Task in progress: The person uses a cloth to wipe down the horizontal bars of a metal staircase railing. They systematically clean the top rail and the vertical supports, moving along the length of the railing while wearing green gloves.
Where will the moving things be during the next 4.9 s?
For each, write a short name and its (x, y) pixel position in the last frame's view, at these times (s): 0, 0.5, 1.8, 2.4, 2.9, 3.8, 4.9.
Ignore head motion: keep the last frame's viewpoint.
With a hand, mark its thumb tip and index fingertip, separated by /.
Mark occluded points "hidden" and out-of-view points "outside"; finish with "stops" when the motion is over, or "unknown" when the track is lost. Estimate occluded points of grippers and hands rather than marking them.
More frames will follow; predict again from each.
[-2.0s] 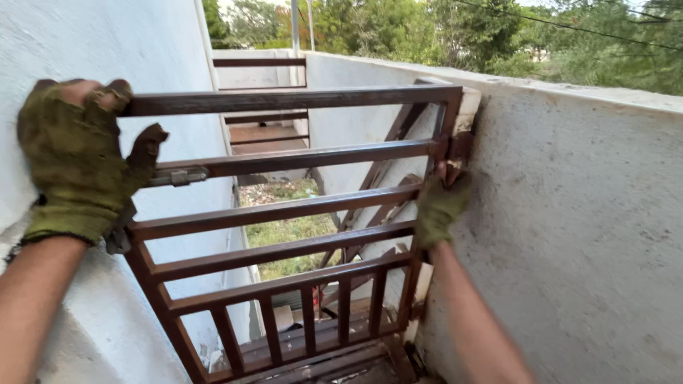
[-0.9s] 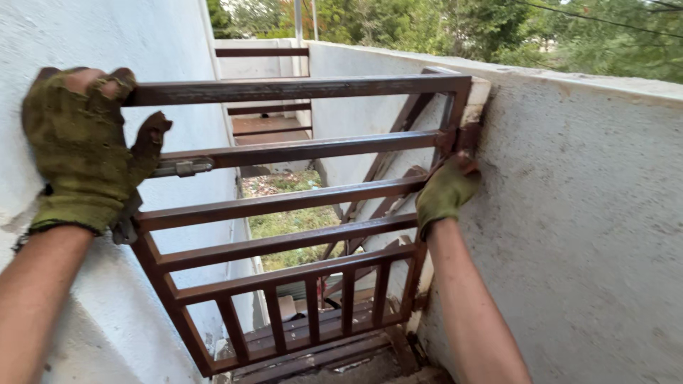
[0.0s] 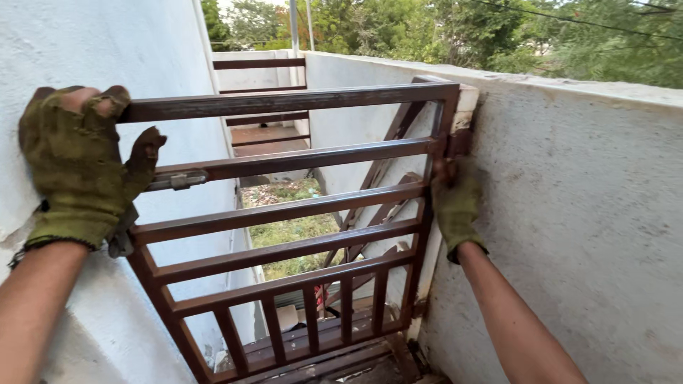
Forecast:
reddish-brown abrasive cloth: (448, 171) (449, 180) (450, 191) (448, 191) (446, 195) (433, 176) (446, 174)
left hand: (149, 137)/(116, 116) (149, 137)/(120, 114) (140, 145)/(122, 119) (143, 146)/(122, 118) (134, 138)/(119, 114) (139, 138)/(118, 113) (142, 137)/(117, 114)
right hand: (437, 165)/(448, 167) (439, 170)/(447, 183) (440, 179)/(445, 194) (437, 180)/(444, 192) (433, 189)/(440, 197) (411, 169)/(432, 180) (432, 166)/(442, 177)

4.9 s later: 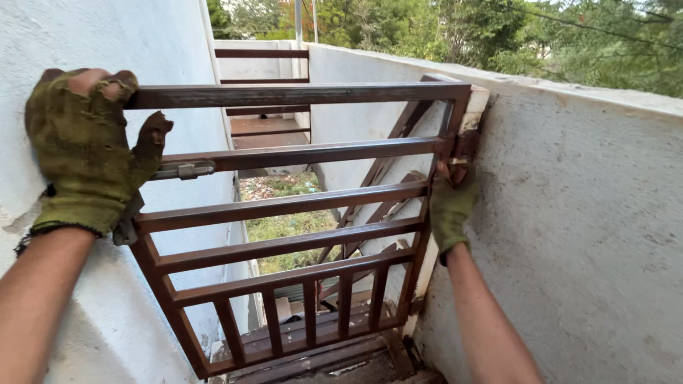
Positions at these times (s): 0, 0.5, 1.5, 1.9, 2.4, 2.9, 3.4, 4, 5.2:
reddish-brown abrasive cloth: (454, 173) (460, 175) (460, 174) (459, 174) (465, 173) (447, 175) (443, 174) (431, 165) (458, 130)
right hand: (441, 164)/(449, 176) (454, 157)/(459, 168) (456, 159)/(460, 163) (447, 162)/(443, 170) (457, 163)/(458, 165) (446, 162)/(449, 179) (442, 163)/(443, 169) (418, 159)/(425, 164) (470, 115)/(448, 81)

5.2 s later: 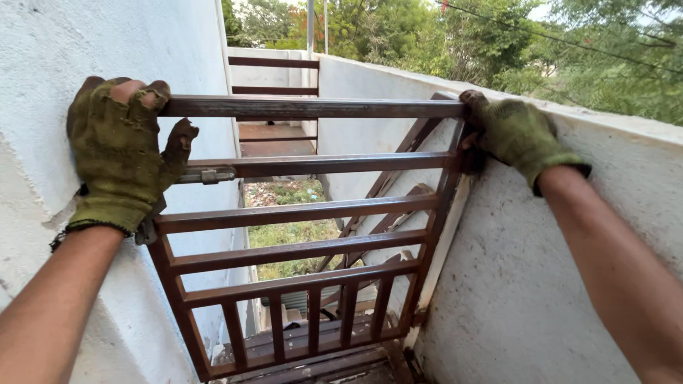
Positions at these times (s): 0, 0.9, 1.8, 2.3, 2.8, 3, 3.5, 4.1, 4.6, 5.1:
reddish-brown abrasive cloth: (473, 149) (482, 136) (481, 138) (499, 112) (488, 146) (481, 153) (490, 148) (484, 148) (481, 149) (472, 165)
right hand: (485, 136)/(464, 101) (474, 121)/(479, 125) (475, 127)/(478, 130) (483, 103)/(489, 113) (478, 135)/(481, 137) (478, 145)/(479, 142) (476, 143)/(477, 142) (475, 151)/(477, 145) (478, 150)/(477, 145) (481, 159)/(481, 148)

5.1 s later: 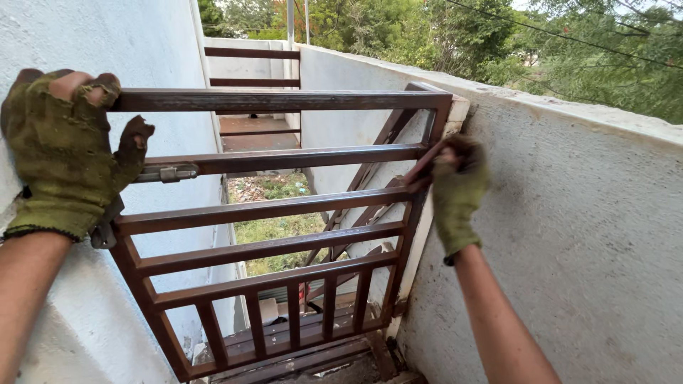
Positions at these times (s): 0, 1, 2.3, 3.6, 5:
reddish-brown abrasive cloth: (440, 156) hidden (432, 130) (432, 125) (439, 121)
left hand: (126, 124)/(105, 99) (437, 150)/(418, 134) (440, 132)/(425, 116) (447, 129)/(421, 116) (433, 125)/(420, 115)
right hand: (448, 150)/(448, 138) (418, 194)/(438, 182) (239, 228)/(263, 214) (195, 221)/(222, 203) (229, 208)/(254, 190)

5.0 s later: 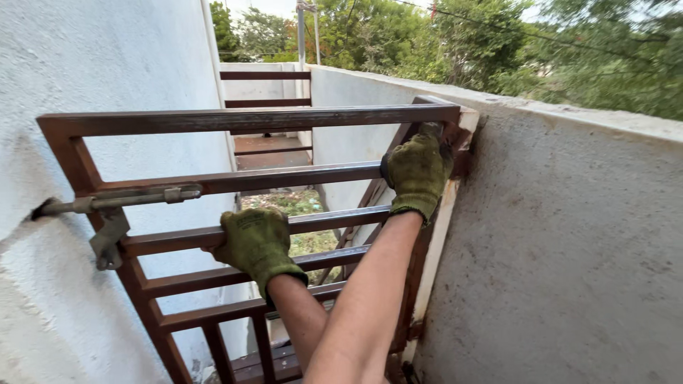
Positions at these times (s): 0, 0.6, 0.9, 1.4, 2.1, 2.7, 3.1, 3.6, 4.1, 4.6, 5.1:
reddish-brown abrasive cloth: (452, 139) (472, 122) (463, 122) (368, 100) (198, 65) (201, 69) (199, 74) (207, 78) (198, 77) (210, 81) (212, 85)
left hand: (446, 143)/(433, 133) (474, 126)/(458, 112) (459, 104)/(451, 106) (365, 96)/(350, 100) (183, 62)/(177, 63) (189, 70)/(176, 78) (185, 75)/(184, 72) (194, 83)/(186, 80) (187, 83)/(183, 83) (198, 92)/(193, 89) (200, 88)/(195, 88)
right hand: (238, 234)/(264, 215) (220, 251)/(244, 230) (216, 252)/(238, 230) (207, 254)/(228, 233) (395, 95)/(397, 70) (288, 184)/(323, 147) (321, 229)/(334, 192) (293, 243)/(304, 220) (278, 230)/(295, 232) (200, 237)/(223, 240) (256, 256)/(238, 231)

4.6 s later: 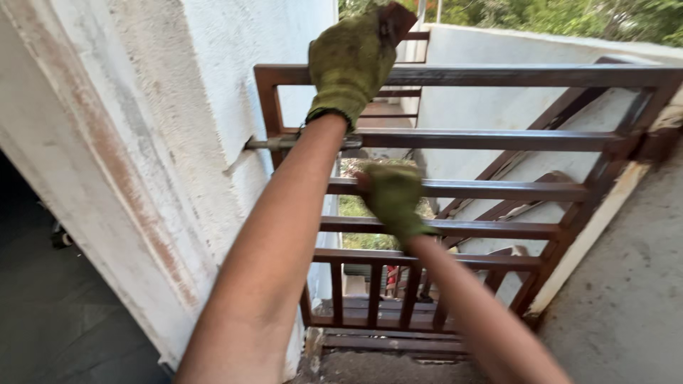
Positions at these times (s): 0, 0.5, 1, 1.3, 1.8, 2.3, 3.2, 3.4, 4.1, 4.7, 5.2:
reddish-brown abrasive cloth: (398, 21) (400, 25) (401, 31) (399, 34) (400, 208) (410, 233) (425, 240) (444, 240) (401, 240) (365, 239) (359, 235)
left hand: (386, 32)/(379, 30) (389, 28)/(381, 29) (391, 35)/(386, 30) (391, 43)/(375, 52) (407, 207)/(392, 202) (429, 234)/(408, 231) (432, 233)/(425, 231) (446, 232)/(441, 230) (410, 234)/(402, 235) (353, 227)/(373, 212) (370, 226)/(364, 225)
right hand: (358, 176)/(375, 182) (399, 204)/(388, 177) (315, 237)/(321, 198) (385, 224)/(384, 215) (452, 191)/(472, 185) (452, 194)/(473, 186) (459, 181)/(477, 202) (466, 169)/(477, 201) (469, 170)/(483, 205) (471, 167)/(480, 192) (470, 167)/(482, 191)

